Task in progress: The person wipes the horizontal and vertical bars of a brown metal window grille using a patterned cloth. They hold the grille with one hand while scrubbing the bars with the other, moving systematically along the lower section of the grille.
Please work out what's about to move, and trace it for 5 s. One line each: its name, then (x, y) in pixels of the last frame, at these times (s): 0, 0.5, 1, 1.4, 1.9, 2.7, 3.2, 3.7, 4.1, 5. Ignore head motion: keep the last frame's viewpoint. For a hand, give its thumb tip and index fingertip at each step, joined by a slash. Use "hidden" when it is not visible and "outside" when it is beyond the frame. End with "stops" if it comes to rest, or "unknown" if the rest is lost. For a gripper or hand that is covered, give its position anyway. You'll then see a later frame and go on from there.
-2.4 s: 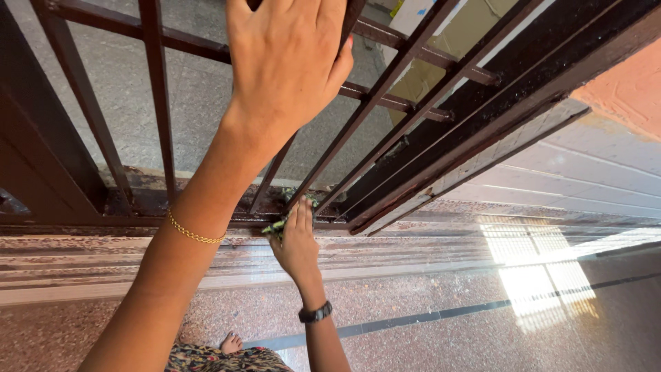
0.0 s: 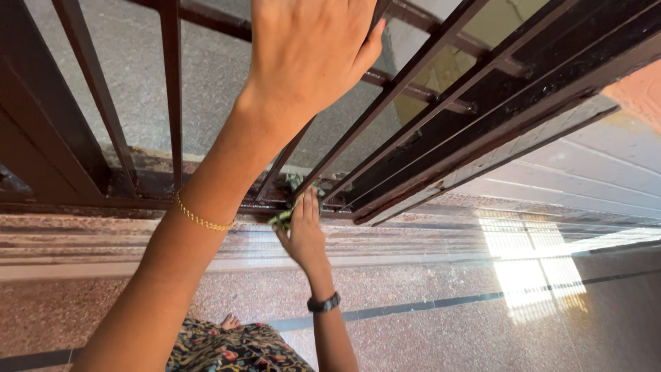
green patterned cloth: (292, 207) (287, 199) (288, 200) (291, 206) (288, 205) (283, 211) (295, 214) (403, 125) (344, 156) (321, 198)
left hand: (372, 21)/(350, 1) (371, 13)/outside (372, 12)/outside (372, 14)/outside (370, 21)/outside (369, 13)/outside (375, 11)/outside (361, 16)/(339, 8) (359, 13)/(338, 4) (363, 16)/outside
right hand: (272, 223)/(304, 190) (275, 213)/(300, 176) (276, 210)/(301, 177) (274, 226)/(303, 190) (275, 220)/(305, 188) (270, 225)/(300, 190) (302, 229)/(299, 216) (424, 137)/(413, 134) (366, 160)/(374, 148) (324, 215)/(325, 192)

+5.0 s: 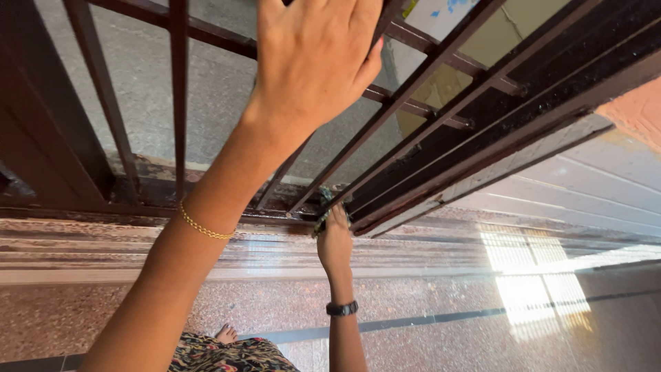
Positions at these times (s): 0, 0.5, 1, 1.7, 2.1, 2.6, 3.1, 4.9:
green patterned cloth: (326, 210) (327, 205) (327, 203) (356, 203) (317, 191) (333, 190) (357, 179) (360, 176)
right hand: (329, 227)/(330, 204) (327, 226)/(330, 209) (326, 226)/(331, 207) (359, 214)/(355, 207) (324, 194)/(329, 187) (338, 186)/(347, 176) (374, 149)/(373, 162) (375, 173)/(389, 156)

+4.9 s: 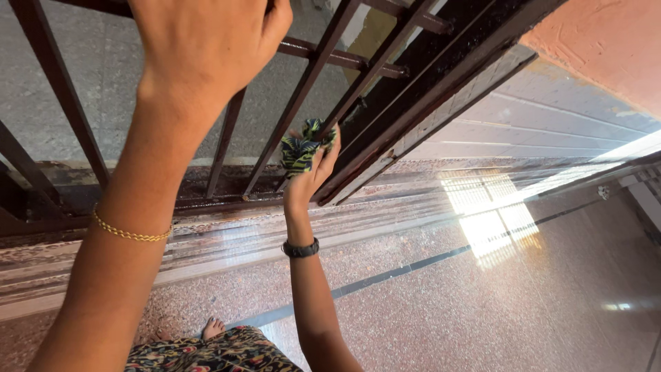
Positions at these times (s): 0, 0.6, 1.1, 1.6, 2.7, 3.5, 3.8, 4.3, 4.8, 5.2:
green patterned cloth: (304, 147) (278, 177) (309, 131) (278, 175) (317, 127) (273, 178) (279, 177) (301, 146) (274, 186) (319, 182)
right hand: (318, 141)/(330, 121) (278, 162)/(273, 173) (321, 99)/(317, 112) (289, 146)/(286, 169) (338, 75)/(333, 105) (279, 158)/(276, 176) (289, 147)/(285, 164) (315, 100)/(312, 121) (276, 170)/(279, 171) (336, 183)/(335, 167)

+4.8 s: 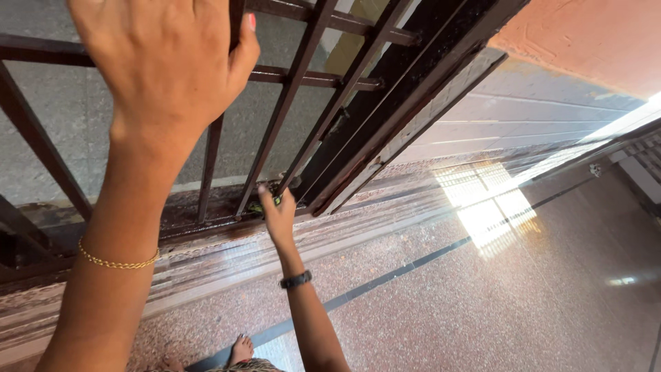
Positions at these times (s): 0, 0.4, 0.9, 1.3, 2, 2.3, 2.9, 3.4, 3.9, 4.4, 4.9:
green patterned cloth: (264, 202) (307, 193) (379, 99) (347, 127) (302, 174) (338, 126) (294, 190) (287, 197) (325, 142) (281, 195) (313, 152)
left hand: (216, 22)/(191, 13) (199, 19)/(181, 17) (196, 21)/(188, 22) (197, 14)/(194, 21) (190, 19)/(169, 27) (187, 26)/(167, 34) (184, 27)/(162, 34) (180, 22)/(155, 26) (185, 24)/(164, 35) (183, 20)/(162, 34) (180, 22)/(164, 40)
right hand: (264, 186)/(267, 187) (324, 193)/(321, 177) (373, 89)/(371, 84) (338, 122)/(338, 115) (317, 147)/(338, 129) (363, 81)/(357, 81) (302, 165)/(296, 178) (297, 168)/(296, 169) (333, 109)/(340, 116) (280, 189)/(286, 190) (325, 131)/(342, 116)

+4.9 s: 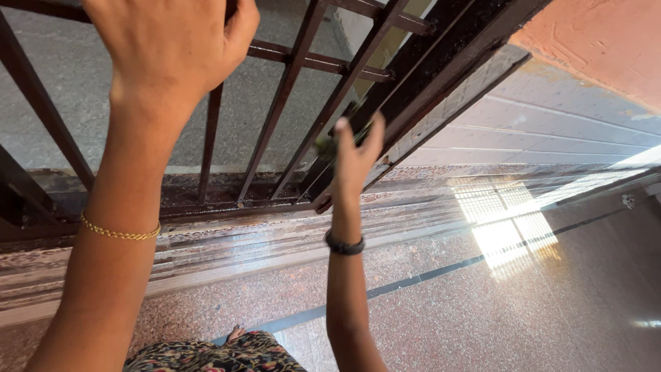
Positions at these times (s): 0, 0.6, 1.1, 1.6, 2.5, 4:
green patterned cloth: (327, 144) (303, 176) (279, 211) (372, 92) (295, 162) (278, 177)
left hand: (211, 2)/(195, 18) (215, 5)/(201, 39) outside/(197, 9) (204, 1)/outside unknown
right hand: (341, 123)/(359, 110) (313, 154)/(317, 160) (296, 194)/(301, 184) (387, 101)/(421, 80) (287, 159)/(292, 157) (272, 168)/(275, 177)

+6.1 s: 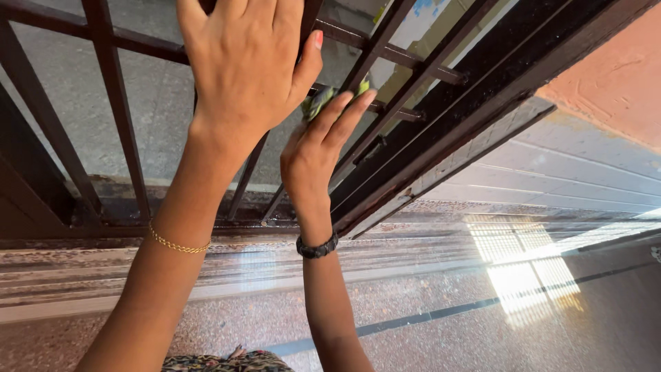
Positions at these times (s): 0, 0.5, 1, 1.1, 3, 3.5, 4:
green patterned cloth: (325, 100) (273, 201) (339, 58) (336, 92) (276, 206) (328, 135) (309, 155)
right hand: (311, 121)/(346, 94) (273, 207)/(295, 177) (338, 77)/(387, 47) (322, 117)/(355, 87) (264, 190)/(269, 206) (314, 110)/(311, 120) (293, 137)/(295, 154)

